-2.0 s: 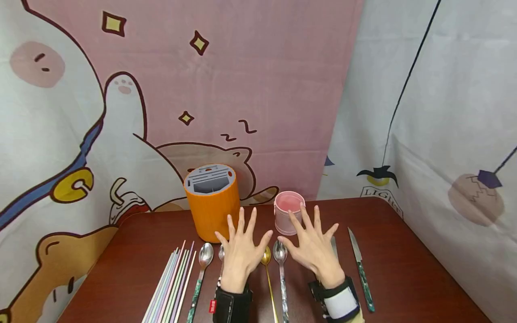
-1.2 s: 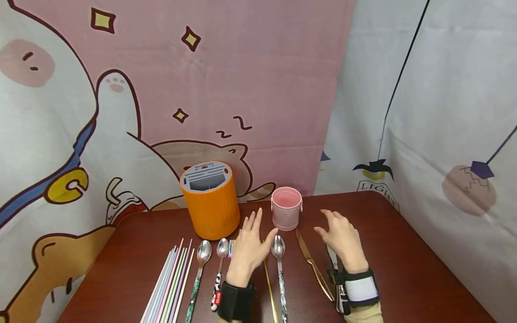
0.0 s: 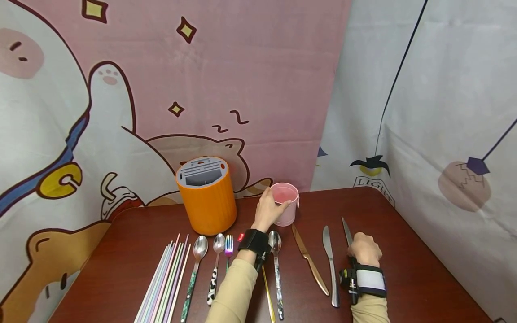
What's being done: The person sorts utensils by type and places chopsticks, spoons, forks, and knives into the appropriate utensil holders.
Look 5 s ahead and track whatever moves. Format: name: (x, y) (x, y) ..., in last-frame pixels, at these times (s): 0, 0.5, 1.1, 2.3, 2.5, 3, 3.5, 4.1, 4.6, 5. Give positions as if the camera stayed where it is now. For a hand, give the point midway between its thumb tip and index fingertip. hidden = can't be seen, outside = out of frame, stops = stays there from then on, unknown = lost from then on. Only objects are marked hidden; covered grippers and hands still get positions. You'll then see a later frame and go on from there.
knife with green patterned handle: (354, 253) (342, 206) (309, 189) (294, 198) stops
silver table knife: (332, 265) (332, 265) (332, 265) (332, 265) (332, 265) (332, 265) (332, 265) (326, 266) (326, 264) (327, 253)
right hand: (354, 252) (342, 212) (306, 191) (299, 195) (302, 196) (321, 215) (333, 252) (329, 256) (328, 251) (329, 242)

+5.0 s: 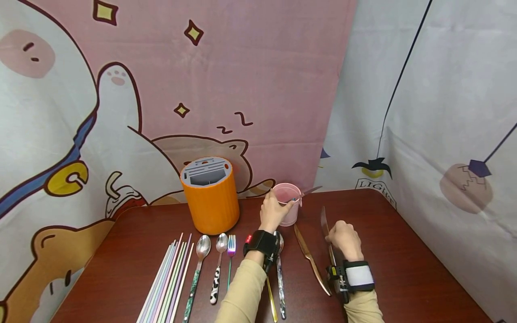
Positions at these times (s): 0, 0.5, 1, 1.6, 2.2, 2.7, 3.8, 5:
silver table knife: (330, 249) (335, 215) (342, 200) (340, 198) (317, 195) (302, 197) stops
right hand: (331, 242) (338, 212) (344, 200) (341, 198) (319, 196) (304, 198) (307, 218) (309, 259)

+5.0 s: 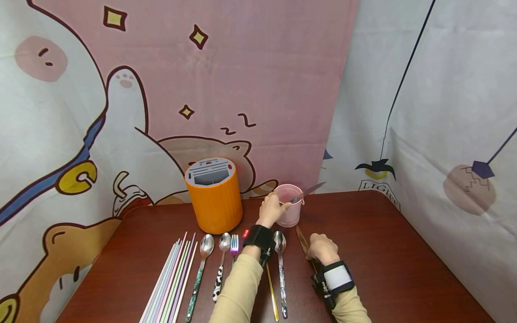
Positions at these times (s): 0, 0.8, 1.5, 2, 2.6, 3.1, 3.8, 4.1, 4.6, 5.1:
copper table knife: (311, 257) (311, 258) (310, 248) (307, 235) (302, 215) (315, 202) (309, 196) (301, 194) (291, 190) (290, 192)
right hand: (311, 259) (310, 259) (310, 247) (306, 237) (302, 221) (311, 205) (304, 195) (298, 195) (290, 195) (292, 193)

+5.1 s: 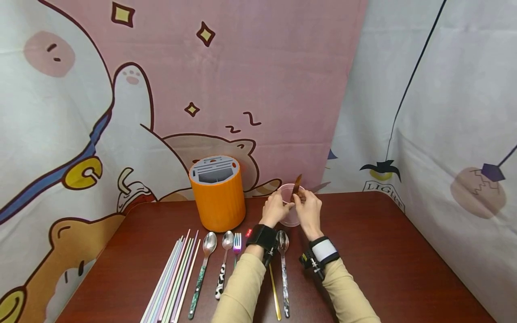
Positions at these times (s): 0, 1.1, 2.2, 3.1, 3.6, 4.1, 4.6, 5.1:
copper table knife: (295, 191) (305, 192) stops
silver spoon with marbled handle: (284, 272) (284, 272) (284, 272) (285, 271) (274, 255) (227, 210) (199, 177) (207, 150)
left hand: (287, 197) (288, 198) (281, 210) (284, 268) (272, 256) (226, 211) (199, 175) (207, 147)
right hand: (296, 192) (298, 203) (302, 210) (295, 205) (282, 191) (243, 178) (231, 181) (230, 183)

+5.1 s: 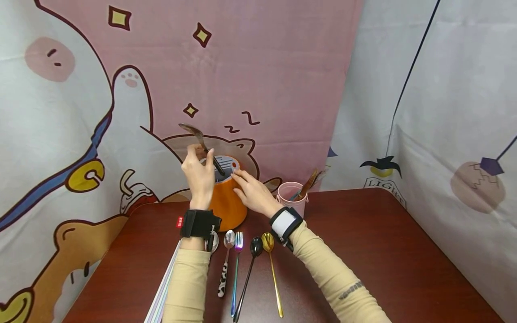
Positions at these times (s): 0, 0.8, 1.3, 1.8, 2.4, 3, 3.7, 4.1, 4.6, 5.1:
silver spoon with marbled handle: (206, 151) (228, 167) (230, 166) (231, 168) (233, 170) stops
left hand: (206, 148) (226, 167) (227, 167) (227, 170) (227, 172) (232, 188) (268, 270) stops

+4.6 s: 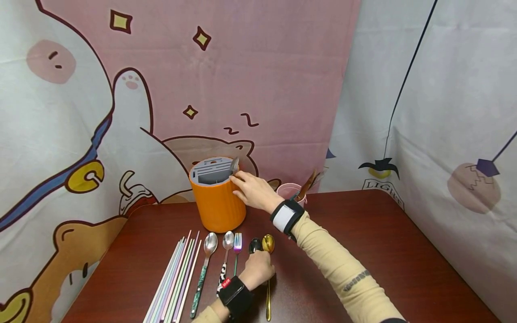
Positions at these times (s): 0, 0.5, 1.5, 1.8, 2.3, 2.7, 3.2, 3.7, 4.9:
long gold spoon: (269, 275) (267, 272) (227, 235) (216, 217) (207, 177) (200, 155) (210, 158) (217, 165) (228, 175)
left hand: (270, 275) (268, 273) (225, 238) (214, 215) (204, 174) (198, 152) (207, 153) (215, 163) (225, 177)

